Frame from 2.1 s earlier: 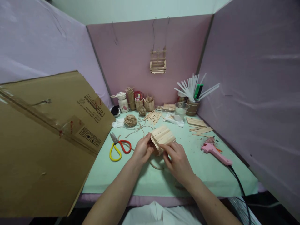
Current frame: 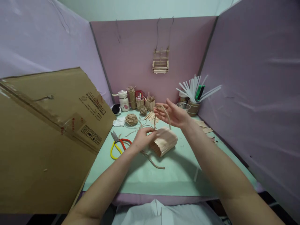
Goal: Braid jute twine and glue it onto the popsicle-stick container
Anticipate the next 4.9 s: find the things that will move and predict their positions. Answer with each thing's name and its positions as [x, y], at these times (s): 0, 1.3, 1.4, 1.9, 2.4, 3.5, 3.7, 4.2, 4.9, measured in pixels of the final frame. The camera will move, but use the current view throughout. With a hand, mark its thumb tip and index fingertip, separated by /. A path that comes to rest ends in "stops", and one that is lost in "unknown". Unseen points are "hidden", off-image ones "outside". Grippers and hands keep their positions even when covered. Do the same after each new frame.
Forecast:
pink hot glue gun: hidden [214, 136] [210, 136] [175, 138] stops
braided jute twine: [156, 119] [150, 128] stops
left hand: [158, 133]/[158, 134] [153, 129]/[155, 132] stops
right hand: [164, 99]/[158, 105] [214, 140]/[208, 140] [212, 139]/[203, 140] [176, 141]/[173, 146] stops

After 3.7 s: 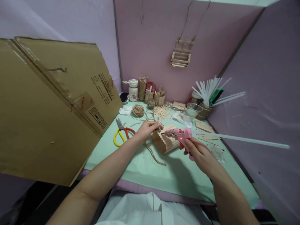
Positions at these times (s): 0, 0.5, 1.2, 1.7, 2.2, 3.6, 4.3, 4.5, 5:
pink hot glue gun: [183, 136] [184, 136] [184, 136] [185, 137] [186, 139] [189, 142] [191, 144] stops
right hand: [183, 139]/[180, 146] [185, 140]/[181, 147] [185, 140]/[180, 146] [185, 140]/[182, 147] [187, 142]/[184, 151] [191, 146]/[189, 156] [193, 148]/[191, 158] [194, 149]/[190, 158] [194, 151]/[190, 159]

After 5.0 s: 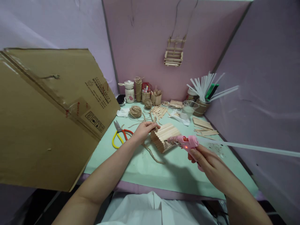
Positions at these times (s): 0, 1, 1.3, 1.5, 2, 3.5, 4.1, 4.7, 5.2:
popsicle-stick container: [165, 138] [165, 138] [165, 138] [165, 138] [165, 139] [166, 136] [167, 136] [168, 136] [175, 125]
pink hot glue gun: [188, 143] [211, 152] stops
braided jute twine: [155, 122] [163, 125] [165, 126] [164, 126] [158, 132] [161, 138] [163, 140] [163, 140] [175, 117]
left hand: [159, 124]/[160, 127] [163, 130]/[167, 129] [164, 132]/[167, 130] [164, 132]/[167, 130] [153, 137]/[153, 135] [160, 132]/[159, 133] [165, 133]/[165, 138] [165, 133]/[166, 140] [172, 127]/[166, 131]
right hand: [190, 148]/[187, 156] [207, 156]/[211, 164] [192, 140]/[187, 134] [168, 127]/[162, 125] [166, 126]/[162, 127] [171, 148]/[165, 146] [173, 152]/[167, 146] [172, 153]/[167, 148] [183, 157]/[178, 152]

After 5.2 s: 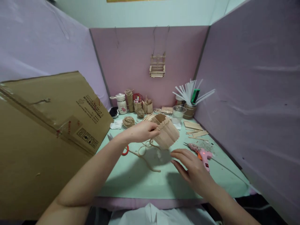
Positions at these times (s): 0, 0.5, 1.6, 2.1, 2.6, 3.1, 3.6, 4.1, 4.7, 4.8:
popsicle-stick container: [165, 131] [168, 140] [169, 139] [184, 145] [183, 145] [165, 139] stops
braided jute twine: [162, 124] [168, 140] [164, 140] [172, 145] [169, 146] [158, 141] [162, 139] stops
left hand: [160, 134]/[156, 138] [164, 146]/[168, 141] [157, 146]/[155, 147] [154, 152]/[155, 142] unknown
right hand: [174, 162]/[169, 157] [187, 143]/[183, 139] [171, 142]/[183, 121] [184, 147]/[197, 127] [183, 148]/[196, 126] [167, 145]/[175, 124] [170, 143]/[169, 135] [170, 140]/[169, 140] stops

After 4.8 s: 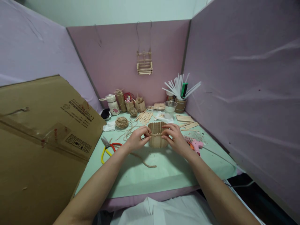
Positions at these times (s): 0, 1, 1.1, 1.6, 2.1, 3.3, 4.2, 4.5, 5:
popsicle-stick container: [158, 135] [157, 135] [157, 135] [158, 134] [161, 134] [162, 138] [166, 140] stops
braided jute twine: [156, 135] [154, 135] [154, 135] [157, 135] [159, 129] [160, 127] [164, 133] [162, 135] [160, 134]
left hand: [151, 137]/[148, 139] [150, 137]/[148, 139] [150, 137]/[148, 139] [152, 139]/[153, 128] [156, 134]/[153, 135] [158, 125]/[157, 128] [163, 138]/[162, 134] [156, 137]/[155, 131] [156, 134]/[158, 133]
right hand: [163, 135]/[161, 136] [156, 138]/[155, 135] [157, 137]/[156, 136] [166, 138]/[166, 125] [165, 130]/[166, 120] [166, 128]/[167, 123] [168, 131]/[168, 123] stops

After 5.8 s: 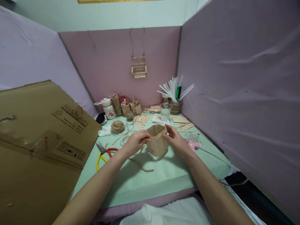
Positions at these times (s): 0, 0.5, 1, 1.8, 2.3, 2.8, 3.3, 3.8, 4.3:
popsicle-stick container: [157, 141] [154, 137] [154, 137] [156, 136] [156, 137] [155, 137] [149, 136] [144, 139] [146, 140]
pink hot glue gun: [193, 146] [193, 146] [193, 146] [192, 146] [195, 145] [194, 139] [186, 134] [176, 143] [171, 147]
braided jute twine: [155, 137] [156, 139] [157, 139] [159, 138] [158, 139] [158, 138] [161, 132] [155, 139] [156, 142]
left hand: [151, 138]/[152, 140] [154, 141]/[156, 138] [154, 140]/[155, 139] [159, 140]/[159, 138] [152, 142]/[155, 132] [157, 144]/[147, 120] [149, 136]/[137, 119] [142, 137]/[130, 125] [145, 142]/[130, 126]
right hand: [163, 134]/[165, 125] [163, 141]/[165, 132] [166, 140]/[166, 134] [191, 150]/[200, 159] [192, 150]/[195, 151] [191, 142]/[187, 149] [177, 137]/[175, 142] [169, 147]/[165, 147] [165, 154]/[161, 150]

